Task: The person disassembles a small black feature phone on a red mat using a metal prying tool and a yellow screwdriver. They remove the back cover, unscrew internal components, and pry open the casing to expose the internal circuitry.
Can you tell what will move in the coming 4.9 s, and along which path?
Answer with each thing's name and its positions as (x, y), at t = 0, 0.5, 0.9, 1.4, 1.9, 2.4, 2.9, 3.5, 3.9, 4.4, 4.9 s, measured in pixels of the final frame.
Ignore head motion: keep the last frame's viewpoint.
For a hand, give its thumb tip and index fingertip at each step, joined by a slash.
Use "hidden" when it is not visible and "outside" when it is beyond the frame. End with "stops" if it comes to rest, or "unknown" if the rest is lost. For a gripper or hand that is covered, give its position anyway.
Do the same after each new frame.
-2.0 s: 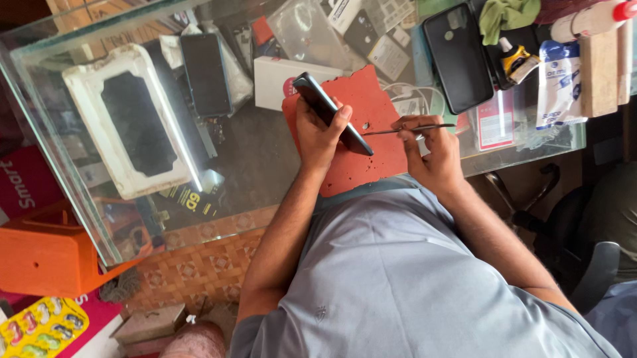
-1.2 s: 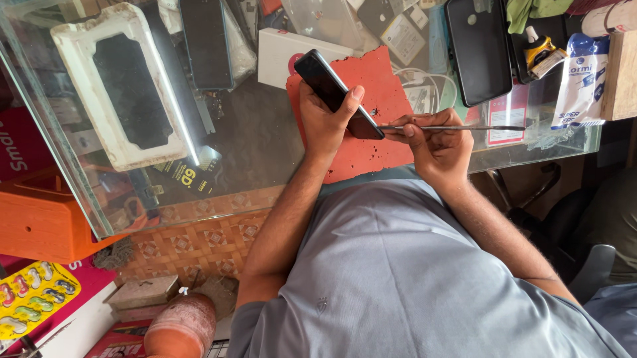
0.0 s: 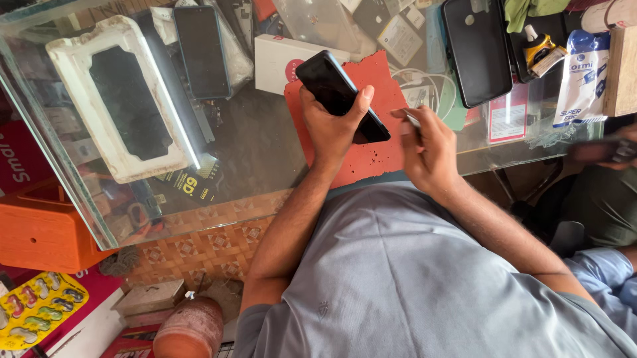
black smartphone: (340, 96) (362, 97) (360, 93) (360, 91) (357, 90) (357, 90) (358, 90) (430, 66) (477, 44) (466, 35) (467, 30)
metal tweezers (prying tool): (412, 120) (393, 127) (443, 108) (464, 106) (442, 111) (437, 113) (425, 118) (528, 65) (565, 63) (532, 106) (532, 106)
black SIM tray: hidden hidden (405, 133) (402, 133) (392, 133) (391, 132) (389, 134) hidden hidden hidden hidden
black smartphone case: (478, 51) (478, 51) (478, 51) (478, 51) (478, 51) (478, 51) (478, 51) (478, 51) (478, 51) (436, 31) (428, 42)
black feature phone: (603, 151) (603, 151) (603, 151) (603, 151) (603, 151) (603, 151) (603, 151) (603, 151) (603, 151) (507, 115) (421, 115)
left hand: (369, 89)/(336, 83) (392, 99)/(353, 71) (388, 89)/(352, 66) (386, 86)/(354, 68) (384, 84)/(351, 65) (384, 84)/(353, 63) (384, 83)/(352, 61) (428, 84)/(413, 51) (464, 69)/(450, 26) (460, 65)/(445, 48) (415, 119)/(390, 69)
right hand: (407, 124)/(401, 116) (388, 145)/(398, 141) (419, 130)/(420, 134) (417, 133)/(420, 134) (404, 132)/(412, 137) (406, 134)/(413, 135) (396, 136)/(414, 142) (465, 82)/(465, 86) (533, 93)/(542, 75) (480, 132)/(517, 107) (424, 144)/(428, 109)

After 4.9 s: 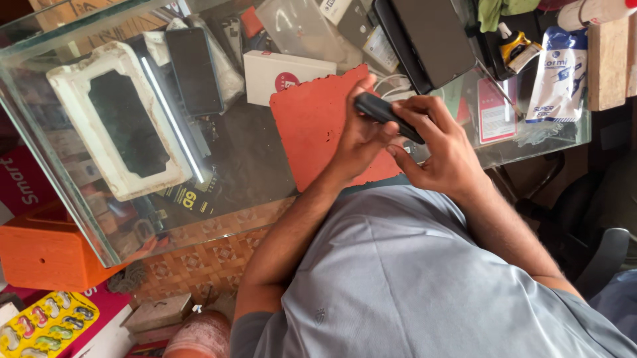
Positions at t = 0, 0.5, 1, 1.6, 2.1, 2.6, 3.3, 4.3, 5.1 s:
black smartphone: (438, 35) (420, 32) (460, 36) (458, 44) stops
black smartphone case: (403, 48) (393, 41) (429, 41) (425, 51) stops
black feature phone: (389, 117) (327, 135) (338, 141) (318, 144) (323, 149) (316, 147) (319, 149) (315, 147) (323, 143)
black feature phone back cover: hidden hidden hidden hidden hidden (358, 113) (398, 82) stops
black phone battery: hidden hidden hidden hidden hidden hidden (347, 145) (352, 137) (405, 88)
left hand: (396, 122)/(370, 76) (336, 124)/(322, 74) (361, 135)/(327, 74) (361, 120)/(330, 75) (370, 138)/(343, 94) (355, 141)/(328, 77) (315, 109)/(353, 80) (317, 106)/(353, 88) (311, 105)/(357, 88)
right hand: (405, 146)/(405, 112) (411, 83)/(432, 41) (433, 81)/(455, 52) (383, 146)/(364, 118) (385, 151)/(366, 118) (385, 149)/(364, 112) (353, 173)/(352, 123) (348, 169)/(355, 134) (411, 76)/(400, 69)

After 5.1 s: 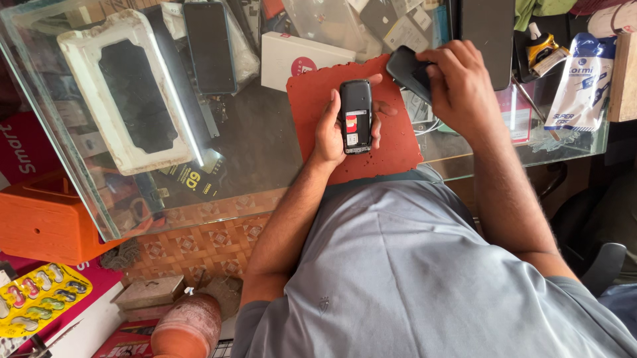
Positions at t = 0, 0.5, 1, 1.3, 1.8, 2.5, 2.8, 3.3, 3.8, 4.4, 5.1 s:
black feature phone: (356, 116) (356, 111) (355, 113) (349, 108) (354, 104) (340, 107) (348, 113) (355, 119) (361, 116) (361, 116) (353, 120)
red SIM card: (351, 123) (352, 118) (353, 124) (356, 123) (362, 121) (449, 95) (435, 93) (443, 88) stops
yellow screwdriver: hidden hidden hidden hidden hidden hidden hidden hidden hidden (412, 131) (345, 106)
left hand: (330, 89)/(377, 76) (324, 86)/(375, 77) (326, 92)/(369, 82) (316, 89)/(361, 76) (339, 106)/(368, 68) (327, 110)/(320, 73) (353, 128)/(329, 92) (365, 136)/(343, 105) (365, 140)/(339, 95) (348, 135)/(331, 97) (346, 134)/(301, 97)
right hand: (433, 68)/(423, 60) (379, 143)/(371, 102) (356, 158)/(353, 114) (352, 150)/(346, 116) (402, 112)/(379, 92) (485, 100)/(442, 82) (487, 103)/(438, 79) (636, 37)/(636, 34) unknown

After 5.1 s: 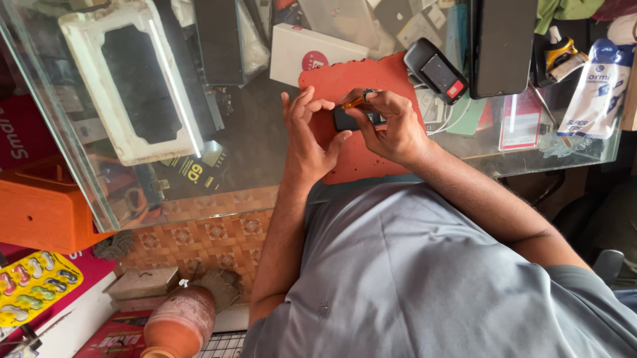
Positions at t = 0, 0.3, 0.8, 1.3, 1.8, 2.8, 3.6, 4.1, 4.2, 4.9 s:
black feature phone: (362, 116) (366, 113) (374, 111) (374, 105) (374, 107) (371, 106) (363, 107) (366, 106) stops
yellow screwdriver: (355, 101) (346, 102) (333, 108) (327, 103) (329, 104) (330, 103) (333, 97) (331, 104) (342, 113) (334, 102)
right hand: (353, 111)/(372, 95) (344, 112)/(358, 95) (337, 117)/(327, 109) (331, 106)/(322, 100) (330, 114)/(324, 103) (337, 108)/(326, 103) (331, 106)/(334, 90) (335, 106)/(330, 102) (330, 109)/(335, 95) (334, 100)/(334, 89)

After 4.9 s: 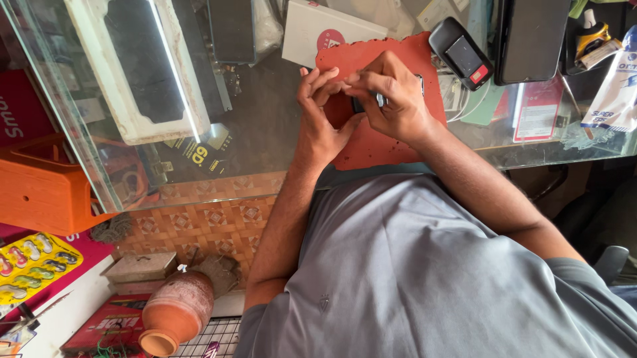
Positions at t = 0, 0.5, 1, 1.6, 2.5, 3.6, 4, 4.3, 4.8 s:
yellow screwdriver: (353, 86) (356, 83) (359, 81) (410, 63) (386, 79) (390, 78) (404, 86) (412, 91) (425, 98)
left hand: (365, 113)/(318, 71) (364, 112)/(318, 71) (362, 112)/(319, 69) (371, 106)/(361, 80) (368, 109)/(369, 102) (366, 109)/(368, 103) (368, 109)/(369, 102) (365, 110)/(368, 104) (371, 119)/(373, 107)
right hand: (352, 84)/(356, 72) (361, 94)/(355, 86) (347, 92)/(356, 68) (397, 75)/(437, 38) (386, 86)/(401, 70) (390, 82)/(395, 71) (384, 86)/(375, 71) (392, 84)/(385, 65) (406, 110)/(426, 92)

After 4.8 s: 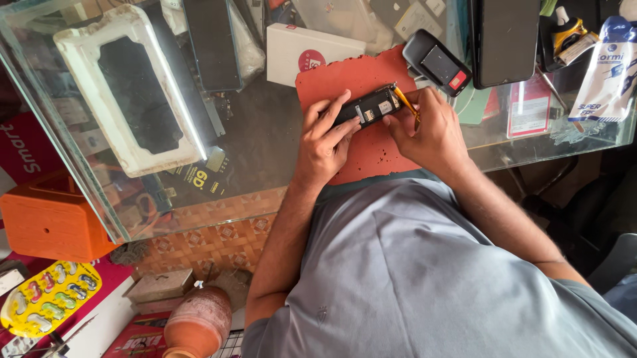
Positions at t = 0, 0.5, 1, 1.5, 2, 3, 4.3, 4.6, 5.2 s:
black feature phone: (369, 108) (360, 131) (361, 129) (364, 125) (384, 127) (354, 128) (351, 125) (350, 129) (343, 136)
yellow screwdriver: (407, 103) (388, 128) (398, 127) (398, 112) (459, 91) (386, 104) (351, 122) (355, 123) hidden
left hand: (358, 129)/(358, 117) (356, 138)/(357, 131) (347, 137)/(350, 129) (353, 119)/(352, 113) (399, 78)/(407, 65) (364, 145)/(341, 106) (350, 118)/(349, 115) (352, 121)/(349, 120) (341, 125)/(344, 118)
right hand: (391, 117)/(407, 98) (366, 150)/(385, 136) (374, 148)/(398, 138) (382, 130)/(394, 103) (436, 93)/(444, 83) (377, 116)/(405, 95) (355, 123)/(352, 121) (365, 128)/(350, 130) (339, 145)/(340, 134)

